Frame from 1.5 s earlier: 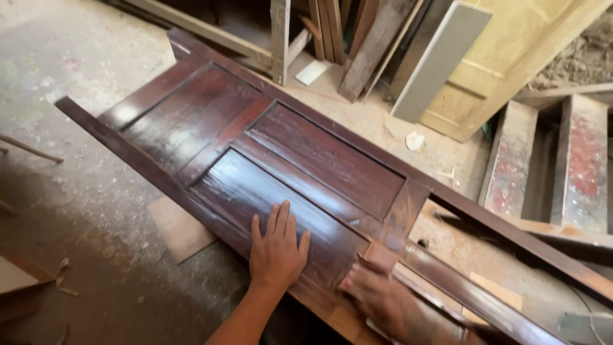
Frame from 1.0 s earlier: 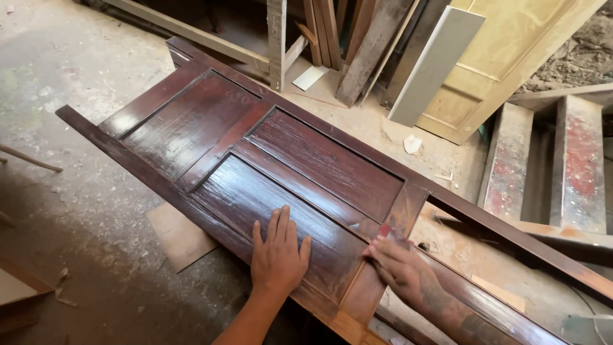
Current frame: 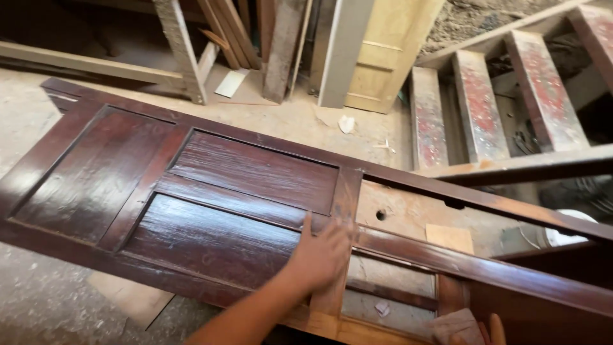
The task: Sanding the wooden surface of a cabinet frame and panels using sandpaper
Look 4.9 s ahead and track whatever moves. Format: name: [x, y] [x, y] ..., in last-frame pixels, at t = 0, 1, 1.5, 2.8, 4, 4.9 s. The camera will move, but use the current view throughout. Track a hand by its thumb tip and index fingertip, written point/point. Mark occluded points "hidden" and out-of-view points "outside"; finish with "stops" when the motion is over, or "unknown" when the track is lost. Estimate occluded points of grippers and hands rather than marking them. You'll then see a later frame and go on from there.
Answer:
folded red sandpaper: [457, 328] [226, 309] [319, 341] [119, 280] [292, 328] [211, 294]
left hand: [346, 257]/[350, 237] [150, 247]/[148, 239] [143, 228]/[135, 212] [119, 230]/[114, 215] [116, 225]/[106, 216] [116, 226]/[109, 214]
right hand: [456, 333]/[487, 312] [207, 320]/[208, 307] [297, 341]/[296, 318] [110, 290]/[108, 281] [266, 322]/[272, 305] [191, 316]/[185, 300]

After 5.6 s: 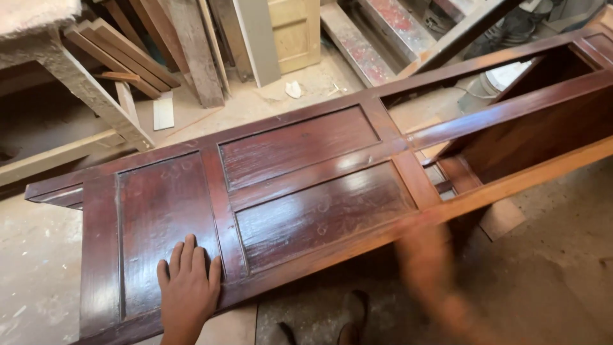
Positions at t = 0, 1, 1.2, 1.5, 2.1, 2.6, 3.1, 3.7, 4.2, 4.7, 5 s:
folded red sandpaper: [418, 224] [510, 213] [390, 221] [406, 214] [445, 201] [415, 211] [365, 229] [365, 237] [402, 232] [318, 264] [422, 220]
left hand: [217, 263]/[202, 260] [212, 263]/[197, 258] [210, 264]/[196, 257] [205, 262]/[193, 256] [205, 262]/[192, 259] [208, 264]/[195, 257] [208, 261]/[197, 256] [203, 261]/[193, 254] [206, 263]/[196, 258] [194, 265]/[186, 265] [193, 265]/[185, 263]
right hand: [401, 248]/[393, 230] [480, 209]/[482, 211] [383, 243]/[373, 223] [390, 228]/[376, 220] [422, 222]/[423, 213] [398, 226]/[391, 224] [354, 248]/[342, 231] [355, 258]/[338, 249] [384, 251]/[374, 234] [306, 271]/[299, 265] [405, 222]/[395, 217]

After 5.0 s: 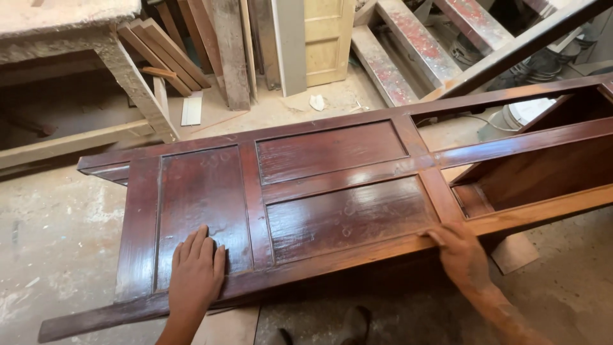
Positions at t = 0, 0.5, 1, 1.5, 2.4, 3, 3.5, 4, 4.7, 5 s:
folded red sandpaper: [448, 233] [418, 237] [424, 237] [426, 236] [419, 239] [460, 225] [453, 230] [401, 245] [406, 245] [340, 258]
right hand: [431, 233]/[421, 228] [399, 248]/[388, 242] [403, 246]/[392, 240] [406, 241]/[392, 238] [400, 245]/[385, 244] [453, 229]/[434, 228] [441, 241]/[425, 235] [400, 252]/[387, 244] [396, 248]/[381, 242] [338, 263]/[332, 267]

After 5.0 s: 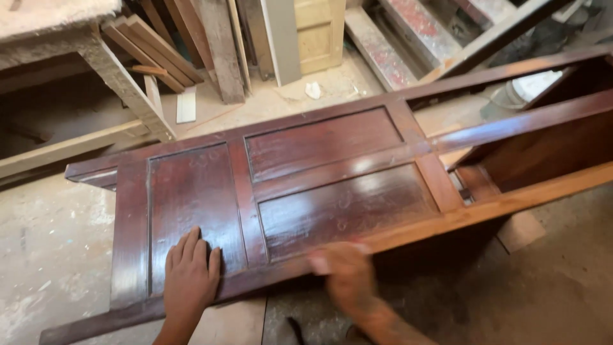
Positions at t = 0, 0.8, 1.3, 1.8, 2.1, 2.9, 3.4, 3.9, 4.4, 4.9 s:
folded red sandpaper: [335, 257] [394, 244] [391, 243] [414, 235] [373, 258] [466, 328] [452, 298] [337, 260] [393, 245] [397, 242]
left hand: [217, 257]/[206, 254] [216, 257]/[206, 255] [213, 258]/[203, 254] [209, 258]/[199, 250] [212, 256]/[202, 249] [384, 254]/[380, 234] [454, 308]/[455, 298] [363, 277]/[359, 269] [421, 259]/[424, 253] [412, 259]/[424, 251]
right hand: [332, 262]/[327, 266] [384, 246]/[370, 244] [392, 252]/[368, 245] [411, 248]/[390, 240] [361, 266]/[357, 260] [480, 312]/[483, 313] [436, 304]/[438, 267] [503, 229]/[503, 218] [526, 183]/[528, 197] [521, 183]/[521, 196]

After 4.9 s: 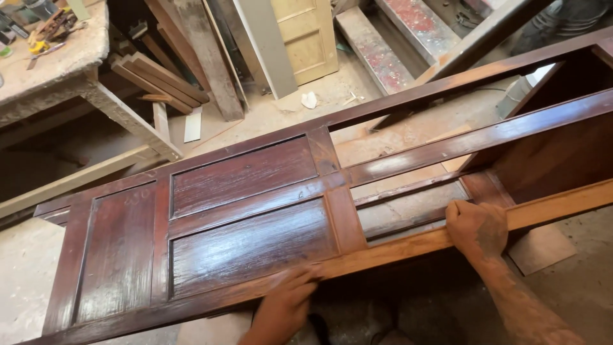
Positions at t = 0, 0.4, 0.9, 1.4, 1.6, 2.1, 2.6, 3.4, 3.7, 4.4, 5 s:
folded red sandpaper: [294, 277] [286, 281] [235, 291] [223, 291] [318, 271] [325, 266] [305, 269] [342, 260] [323, 266] [251, 288] [178, 311]
left hand: [308, 296]/[322, 288] [305, 296]/[317, 288] [257, 296]/[267, 279] [242, 293]/[250, 273] [325, 280]/[338, 260] [331, 281]/[346, 261] [313, 285]/[328, 266] [356, 274]/[370, 261] [336, 277]/[353, 262] [265, 297]/[278, 276] [200, 314]/[209, 296]
right hand: [461, 207]/[462, 222] [465, 209]/[465, 221] [468, 205]/[468, 212] [467, 205]/[467, 215] [465, 208]/[465, 220] [464, 208]/[466, 218] [464, 211]/[467, 221] [462, 212]/[463, 222] [462, 210]/[461, 220] [463, 206]/[463, 213] [380, 210]/[399, 216]

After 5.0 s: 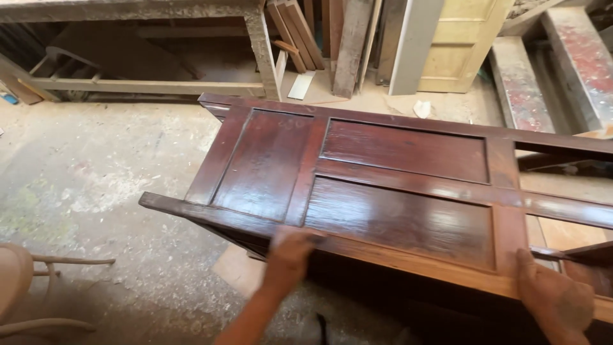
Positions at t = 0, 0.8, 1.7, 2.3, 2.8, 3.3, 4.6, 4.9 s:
folded red sandpaper: [290, 239] [342, 244] [292, 233] [344, 246] [284, 231] [302, 239] [298, 236] [325, 249]
left hand: [307, 252]/[323, 240] [353, 255]/[369, 249] [316, 249]/[334, 241] [352, 259]/[365, 250] [309, 244]/[324, 234] [321, 244]/[333, 236] [311, 249]/[325, 230] [327, 260]/[339, 246]

